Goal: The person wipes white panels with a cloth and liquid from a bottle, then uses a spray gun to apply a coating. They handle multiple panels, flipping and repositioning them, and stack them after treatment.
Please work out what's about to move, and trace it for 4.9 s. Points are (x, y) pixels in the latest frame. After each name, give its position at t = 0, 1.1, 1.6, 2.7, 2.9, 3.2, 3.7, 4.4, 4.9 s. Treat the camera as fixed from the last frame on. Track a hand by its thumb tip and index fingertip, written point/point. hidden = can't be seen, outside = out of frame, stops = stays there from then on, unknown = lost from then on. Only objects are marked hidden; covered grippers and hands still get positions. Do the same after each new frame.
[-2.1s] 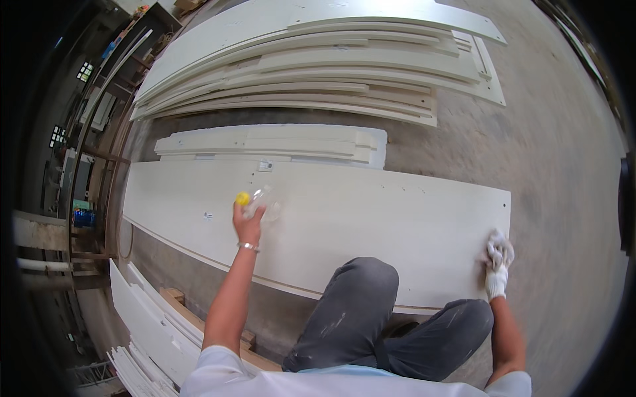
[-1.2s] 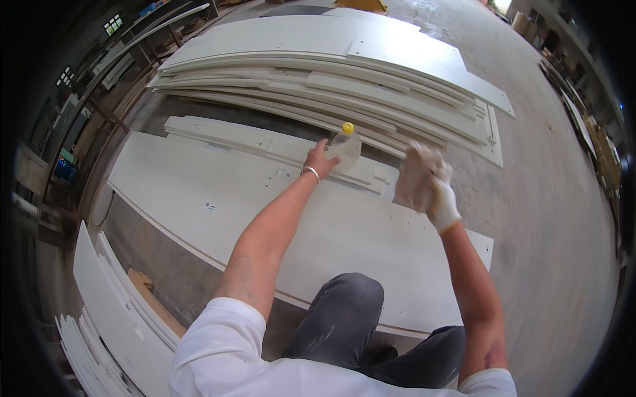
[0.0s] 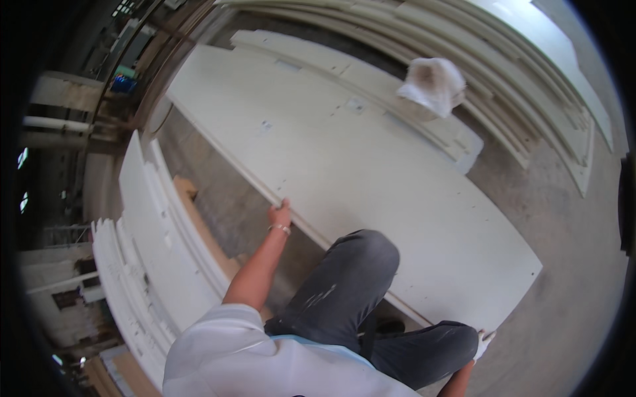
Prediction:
long white panel with groove and notch: (338, 181) (300, 236) (296, 257) (273, 165) (264, 160) (279, 145) (315, 130) (332, 148) (320, 174)
left hand: (287, 198)/(281, 207) (244, 238)/(248, 241) (234, 263)/(231, 271) (262, 198)/(286, 217) (263, 198)/(279, 215) (267, 188)/(279, 201) (289, 186)/(296, 196) (313, 204)/(318, 222) (307, 221)/(310, 243)
right hand: (484, 331)/(498, 331) (456, 387)/(448, 388) outside (332, 246)/(337, 218) (267, 174)/(273, 148) (278, 125)/(290, 111) (328, 67)/(334, 62) (377, 65)/(381, 69) (356, 105)/(363, 106)

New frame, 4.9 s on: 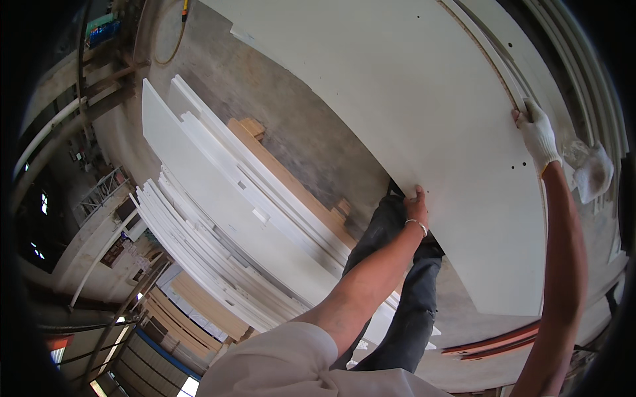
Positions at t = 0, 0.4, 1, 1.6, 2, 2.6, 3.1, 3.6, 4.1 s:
stained white wiping cloth: (594, 173) (594, 173) (594, 173) (594, 173) (594, 173) (594, 173) (589, 180) (591, 166) (555, 246)
long white panel with groove and notch: (427, 121) (420, 119) (396, 121) (420, 138) (436, 154) (439, 149) stops
left hand: (419, 183)/(412, 193) (412, 189)/(403, 191) (409, 196)/(401, 200) (396, 191)/(399, 198) (389, 185)/(391, 193) (396, 183)/(392, 179) (446, 201)/(448, 190) (465, 178)/(467, 167) (545, 149)/(561, 123)
right hand: (516, 109)/(519, 110) (501, 103)/(504, 97) (482, 106)/(489, 104) (449, 241)/(458, 224) (432, 270)/(439, 262) (441, 223)/(437, 215) (579, 195)/(594, 183) (590, 176)/(601, 164) (558, 265)/(564, 245)

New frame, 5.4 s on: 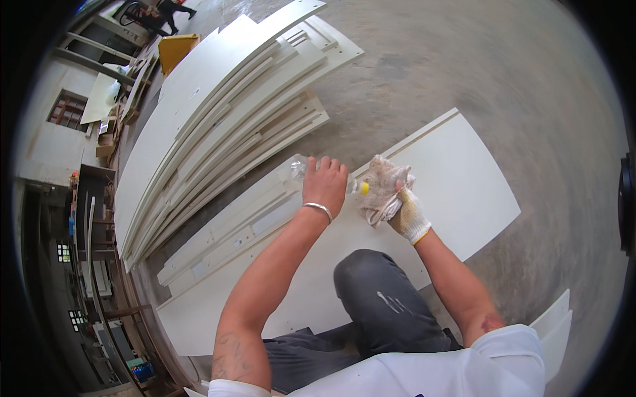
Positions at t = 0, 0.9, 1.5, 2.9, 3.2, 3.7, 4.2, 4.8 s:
clear plastic bottle with yellow cap: (313, 177) (285, 237) (282, 243) stops
stained white wiping cloth: (384, 189) (471, 204) (512, 206) (459, 118) (511, 227) (445, 266) (417, 278) (500, 163)
left hand: (331, 180)/(336, 171) (283, 237)/(266, 232) (290, 283)/(272, 275) unknown
right hand: (398, 180)/(382, 172) (480, 205)/(473, 189) (493, 219)/(498, 208) (452, 122)/(461, 117) (503, 228)/(510, 219) (438, 278)/(442, 259) (416, 285)/(419, 272) (480, 171)/(486, 162)

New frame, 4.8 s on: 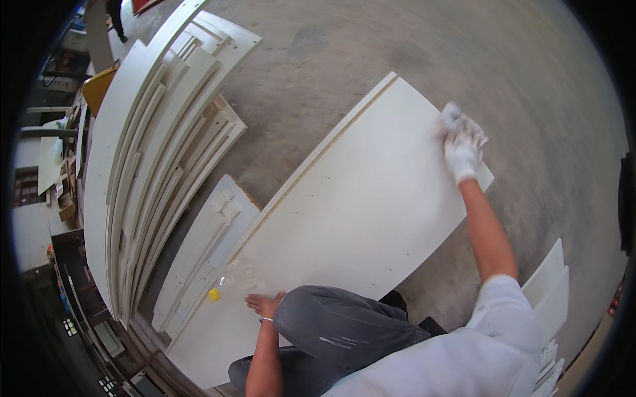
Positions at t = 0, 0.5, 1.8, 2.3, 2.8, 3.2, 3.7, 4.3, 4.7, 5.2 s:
clear plastic bottle with yellow cap: (237, 277) (237, 277) (237, 277) (237, 277) (236, 275) (202, 323) (197, 348) stops
stained white wiping cloth: (460, 126) (383, 86) (293, 188) (306, 169) (323, 145) (245, 240) (203, 295) (258, 229) (210, 290) (240, 263)
left hand: (284, 291)/(246, 296) (288, 290)/(250, 295) (291, 291)/(253, 296) (295, 285)/(256, 292) (254, 266)/(238, 267) (217, 312)/(206, 313) (205, 341)/(202, 344) (227, 336)/(213, 341) stops
right hand: (438, 139)/(443, 127) (347, 109)/(351, 105) (293, 199)/(287, 188) (297, 179)/(289, 168) (318, 163)/(301, 148) (252, 251)/(238, 242) (209, 309)/(200, 298) (246, 227)/(241, 216) (220, 300)/(214, 295) (241, 266)/(236, 256)

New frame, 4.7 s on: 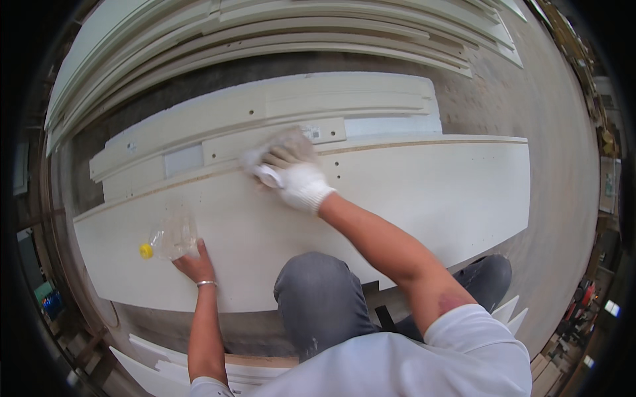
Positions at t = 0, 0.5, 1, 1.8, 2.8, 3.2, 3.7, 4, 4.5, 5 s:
stained white wiping cloth: (279, 157) (366, 153) (456, 151) (386, 271) (450, 257) (495, 233) (411, 277) (376, 277) (361, 280) (309, 297)
left hand: (200, 240)/(172, 240) (199, 243)/(175, 241) (200, 245)/(181, 246) (189, 227)/(169, 236) (177, 224)/(162, 236) (175, 224)/(163, 238) (184, 222)/(167, 234) (190, 223)/(171, 234) (196, 224)/(172, 230) (202, 226)/(174, 232)
right hand: (284, 180)/(277, 168) (366, 158)/(366, 144) (444, 155)/(452, 139) (379, 276)/(387, 260) (459, 252)/(465, 244) (486, 237)/(489, 232) (393, 284)/(401, 269) (365, 282)/(372, 267) (329, 292)/(338, 280) (306, 304)/(303, 293)

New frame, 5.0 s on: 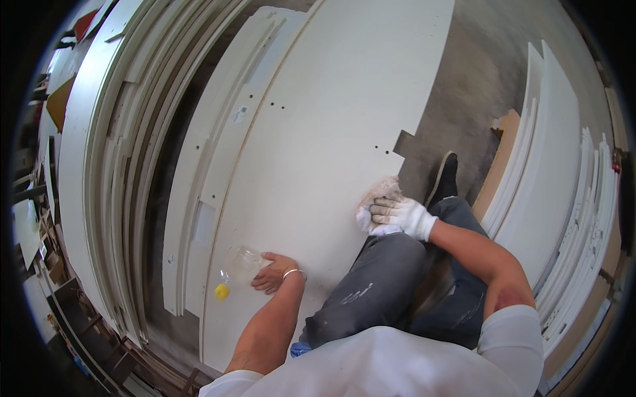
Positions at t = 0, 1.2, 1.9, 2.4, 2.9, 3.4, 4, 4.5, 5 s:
clear plastic bottle with yellow cap: (240, 269) (240, 269) (240, 269) (240, 269) (241, 271) (240, 285) (242, 292) (246, 363) outside
stained white wiping cloth: (380, 206) (303, 132) (342, 257) (359, 200) (386, 182) (356, 253) (316, 328) (349, 266) (315, 342)
left hand: (266, 252)/(254, 277) (235, 285)/(217, 292) (232, 289)/(215, 296) (230, 284)/(213, 288) (249, 263)/(226, 264) (246, 292)/(231, 287) (249, 295)/(233, 290) (254, 363)/(244, 363) outside
right hand: (385, 214)/(371, 209) (293, 151)/(284, 135) (340, 260)/(336, 247) (333, 217)/(340, 195) (376, 201)/(371, 195) (352, 264)/(340, 253) (322, 339)/(310, 327) (355, 278)/(338, 272) (324, 346)/(316, 345)

